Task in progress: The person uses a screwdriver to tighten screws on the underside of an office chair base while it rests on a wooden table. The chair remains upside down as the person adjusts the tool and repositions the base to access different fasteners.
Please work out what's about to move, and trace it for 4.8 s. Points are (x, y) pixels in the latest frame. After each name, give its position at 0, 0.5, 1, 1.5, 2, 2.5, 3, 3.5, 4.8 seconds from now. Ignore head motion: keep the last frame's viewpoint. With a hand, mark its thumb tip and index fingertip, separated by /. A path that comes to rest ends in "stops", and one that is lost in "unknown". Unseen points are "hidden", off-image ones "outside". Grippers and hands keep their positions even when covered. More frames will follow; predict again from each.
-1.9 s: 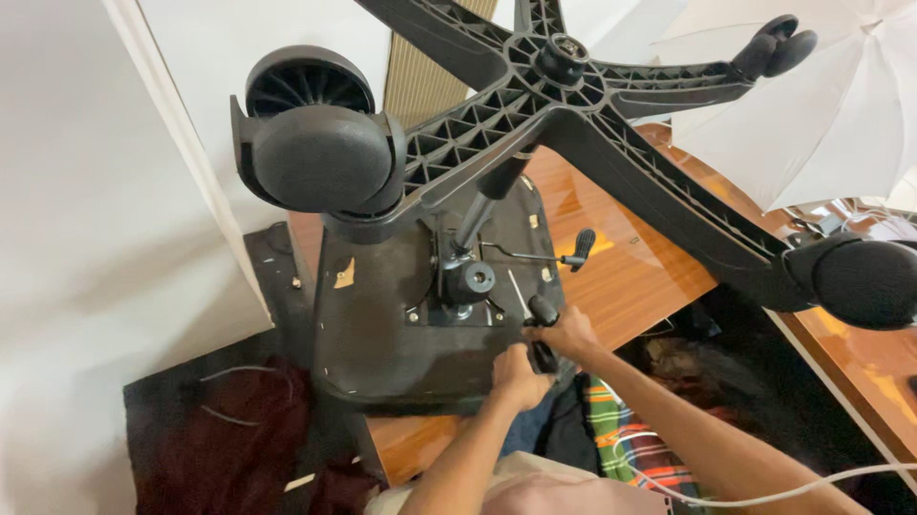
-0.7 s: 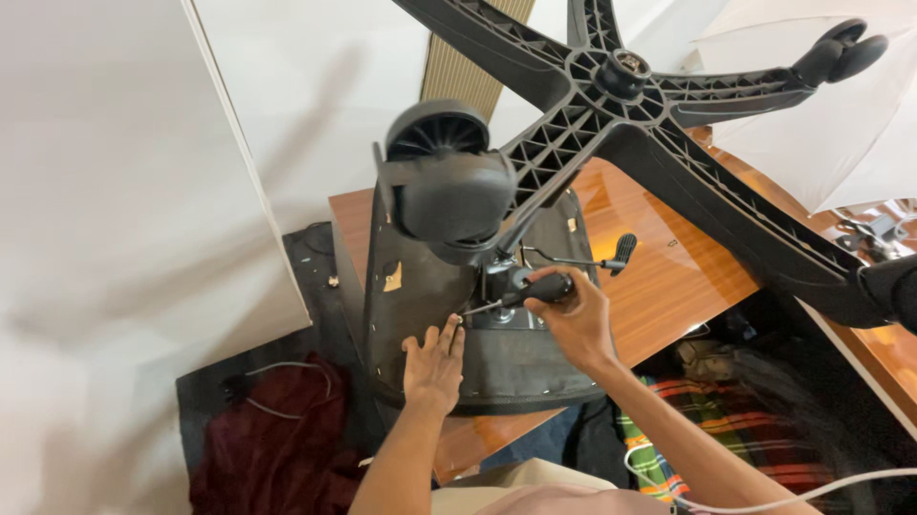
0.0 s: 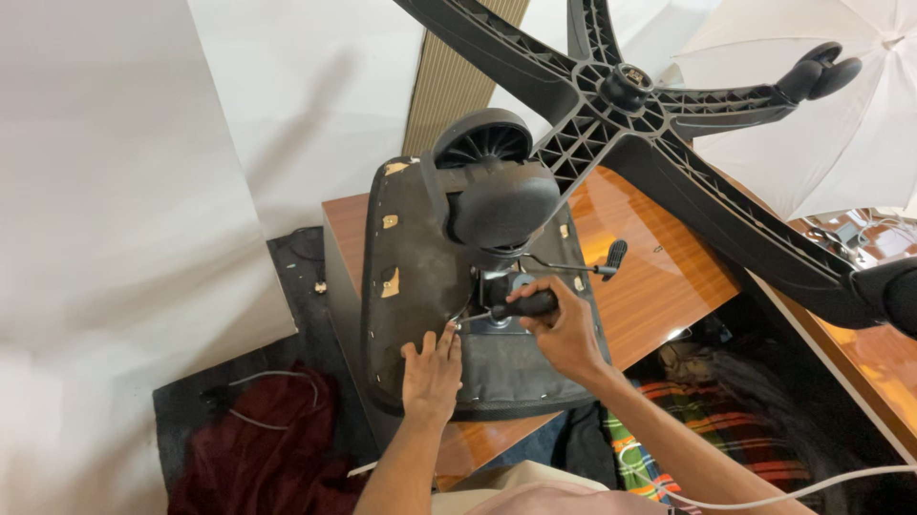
black-handled screwdriver with silver shaft: (509, 309) (507, 316) (479, 305) (472, 305) (478, 303) (481, 295) (522, 301) (515, 307) (474, 316)
left hand: (456, 385)/(453, 333) (455, 386)/(452, 334) (453, 392)/(458, 330) (456, 409)/(453, 330) (452, 413)/(452, 330) (458, 401)/(455, 326) (456, 407)/(456, 329) stops
right hand: (523, 320)/(525, 296) (520, 330)/(519, 305) (480, 300)/(507, 301) (468, 299)/(493, 297) (483, 306)/(488, 291) (492, 308)/(487, 284) (532, 306)/(536, 284) (529, 315)/(529, 291) (473, 318)/(493, 312)

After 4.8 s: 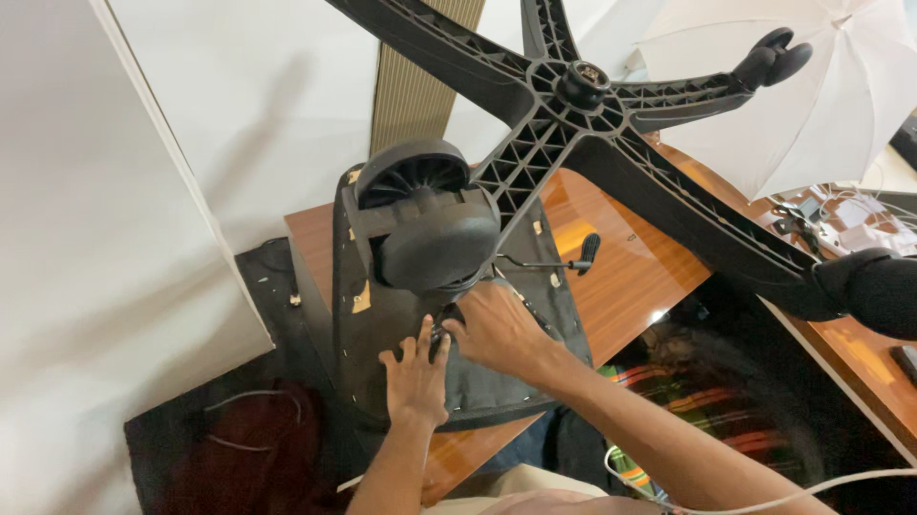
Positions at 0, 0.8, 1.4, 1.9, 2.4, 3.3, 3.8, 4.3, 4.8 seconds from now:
black-handled screwdriver with silver shaft: (449, 320) (456, 316) (457, 311) (464, 307) (457, 309) (489, 319) (477, 321) (440, 318) (448, 315)
left hand: (436, 416)/(444, 335) (435, 407)/(437, 334) (429, 395)/(427, 343) (434, 396)/(428, 346) (432, 392)/(425, 350) (425, 343)/(420, 337) stops
right hand: (447, 323)/(468, 315) (464, 322)/(474, 311) (469, 323)/(469, 302) (462, 312)/(491, 311) (459, 318)/(476, 311) (504, 321)/(511, 301) (485, 319)/(502, 306) (428, 313)/(444, 313) (438, 354)/(421, 333)

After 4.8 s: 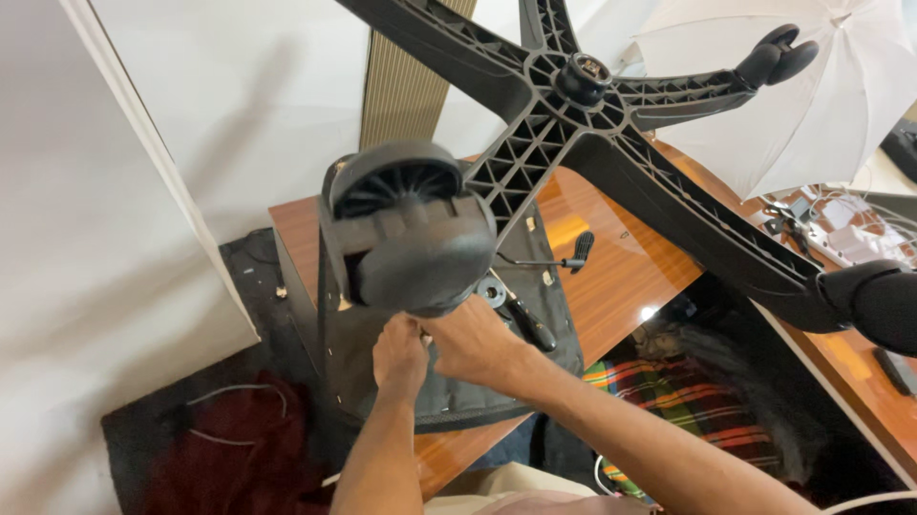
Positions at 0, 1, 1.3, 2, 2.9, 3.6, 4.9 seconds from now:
black-handled screwdriver with silver shaft: (446, 306) (461, 302) (462, 308) (471, 302) (488, 299) (509, 302) (474, 314)
right hand: (435, 345)/(418, 324) (454, 310)/(462, 295) (453, 311)/(463, 295) (484, 315)/(464, 302) (496, 310)/(493, 289) (518, 310)/(518, 291) (486, 321)/(483, 309)

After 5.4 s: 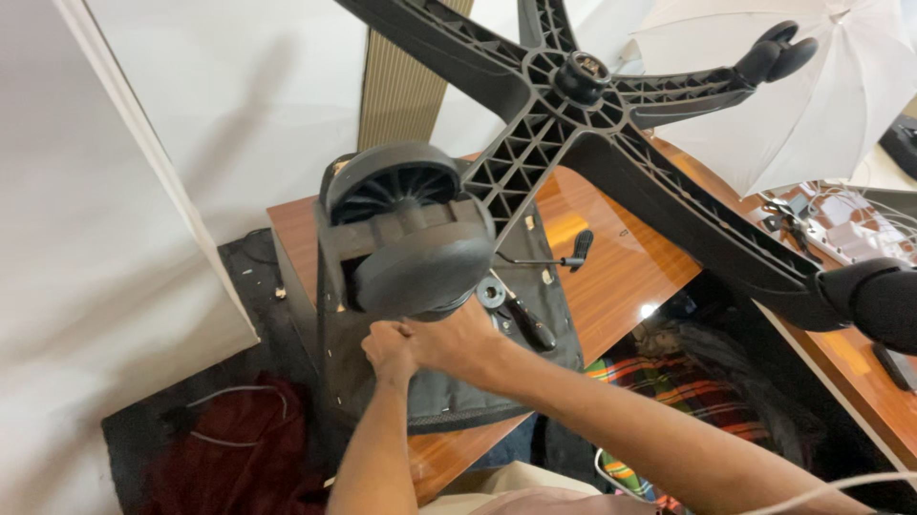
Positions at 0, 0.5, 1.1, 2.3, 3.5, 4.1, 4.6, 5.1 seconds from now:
black-handled screwdriver with silver shaft: hidden hidden (462, 304) (455, 306) (497, 306) (506, 385) (566, 305) (520, 284)
left hand: (409, 330)/(410, 331) (408, 325)/(409, 324) (419, 331)/(409, 326) (423, 336)/(418, 330) (414, 364)/(416, 330) (418, 378)/(419, 338) (418, 378)/(424, 345) (420, 378)/(425, 345)
right hand: (397, 335)/(407, 328) (416, 334)/(413, 322) (441, 312)/(444, 305) (426, 312)/(437, 289) (493, 332)/(480, 310) (533, 398)/(542, 382) (573, 331)/(579, 316) (523, 340)/(533, 318)

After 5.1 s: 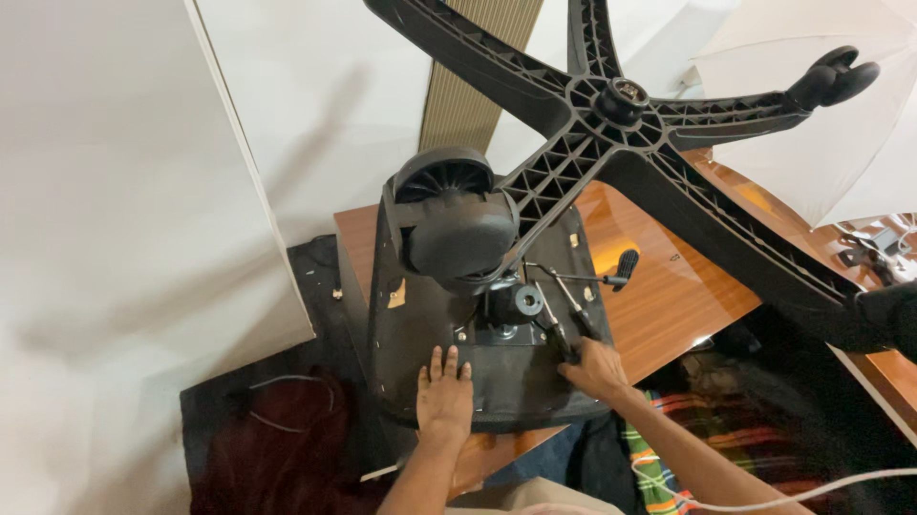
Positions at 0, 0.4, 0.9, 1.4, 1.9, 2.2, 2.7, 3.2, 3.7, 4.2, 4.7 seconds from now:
black-handled screwdriver with thin shaft: (557, 330) (591, 341) (511, 334) (500, 341) (483, 336) (474, 334) (460, 331) (483, 322) (485, 329) (531, 343) (612, 329)
right hand: (562, 364)/(574, 343) (621, 344)/(626, 342) (523, 334)/(528, 311) (519, 333)/(525, 317) (451, 331)/(471, 320) (464, 354)/(460, 334) (489, 328)/(476, 315) (516, 313)/(502, 295) (499, 320)/(503, 316) (556, 346)/(552, 328) (603, 335)/(604, 320)

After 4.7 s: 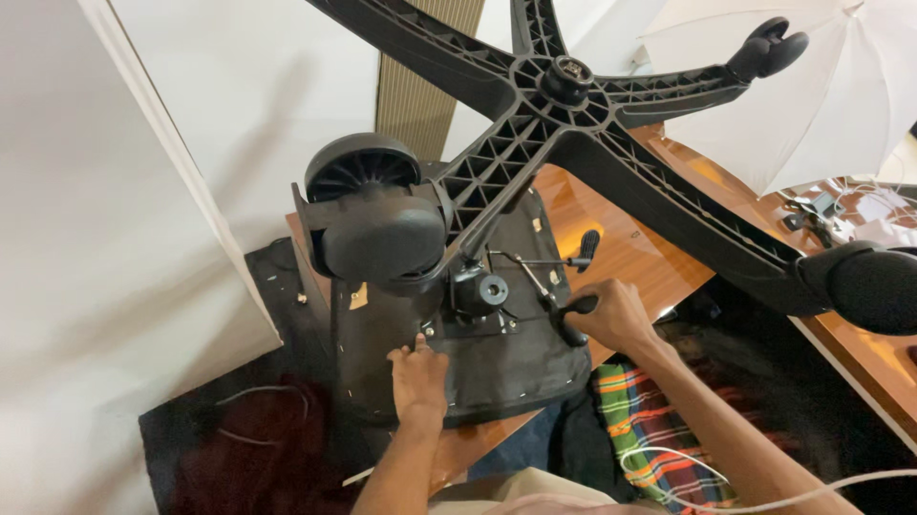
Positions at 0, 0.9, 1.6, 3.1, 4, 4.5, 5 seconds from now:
black-handled screwdriver with thin shaft: (562, 312) (559, 301) (553, 288) stops
left hand: (426, 379)/(431, 365) (511, 400)/(511, 340) (515, 366)/(512, 355) (497, 350)/(499, 329) (495, 363)/(503, 334) (496, 366)/(503, 336) (503, 362)/(502, 337)
right hand: (572, 317)/(573, 302) (573, 299)/(559, 290) (547, 279)/(561, 260) (532, 297)/(561, 255) (530, 298)/(561, 257) (537, 301)/(561, 257) (530, 298)/(573, 254)

